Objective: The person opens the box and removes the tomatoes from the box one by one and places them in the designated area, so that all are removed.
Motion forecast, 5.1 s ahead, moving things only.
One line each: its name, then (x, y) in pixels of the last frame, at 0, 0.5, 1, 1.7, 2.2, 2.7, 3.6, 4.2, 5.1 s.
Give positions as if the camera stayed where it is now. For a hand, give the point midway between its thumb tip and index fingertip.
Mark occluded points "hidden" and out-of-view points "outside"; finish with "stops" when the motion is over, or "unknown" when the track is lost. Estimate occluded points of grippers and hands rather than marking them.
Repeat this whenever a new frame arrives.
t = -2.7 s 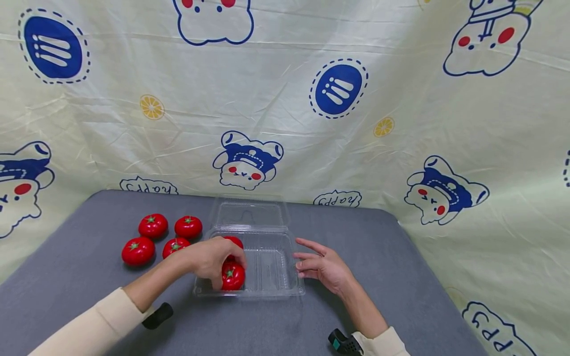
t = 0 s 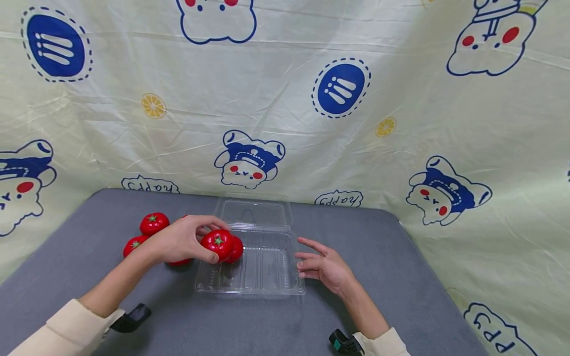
red tomato: (217, 245) (199, 244) (175, 252) (141, 257) (126, 264) (125, 277) (127, 282) stops
left hand: (233, 244) (215, 241) (190, 248) (160, 253) (144, 258) (141, 270) (144, 276) (144, 275) (165, 239)

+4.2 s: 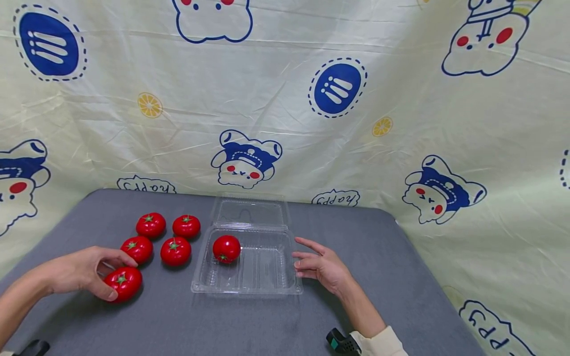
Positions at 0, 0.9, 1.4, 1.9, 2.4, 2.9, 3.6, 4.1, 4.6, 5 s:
left hand: (140, 276) (162, 240) (211, 239) (237, 236) (246, 236) (246, 240) (243, 245) (244, 247) (245, 249) (247, 244)

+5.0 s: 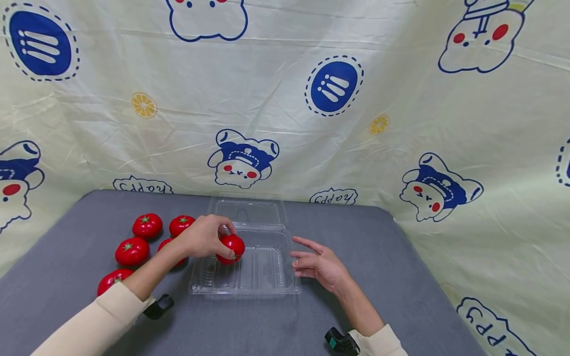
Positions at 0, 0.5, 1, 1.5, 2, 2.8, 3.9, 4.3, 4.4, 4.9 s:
red tomato: (231, 249) (234, 249) (233, 250) (232, 252) (234, 256) (235, 261) (236, 255) (233, 252) stops

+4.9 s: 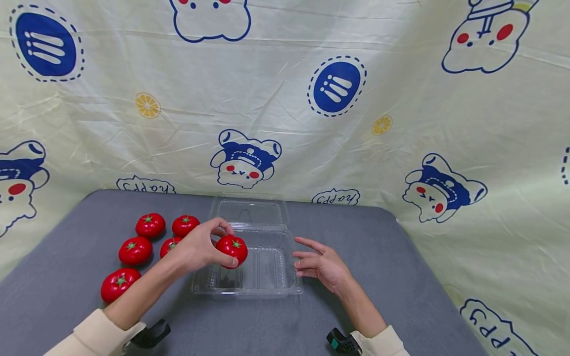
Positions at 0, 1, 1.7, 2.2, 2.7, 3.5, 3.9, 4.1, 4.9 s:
red tomato: (232, 251) (210, 252) (174, 255) (169, 263) (168, 277) (167, 282) (166, 282) (165, 282) hidden
left hand: (244, 246) (226, 248) (191, 252) (188, 262) (185, 274) stops

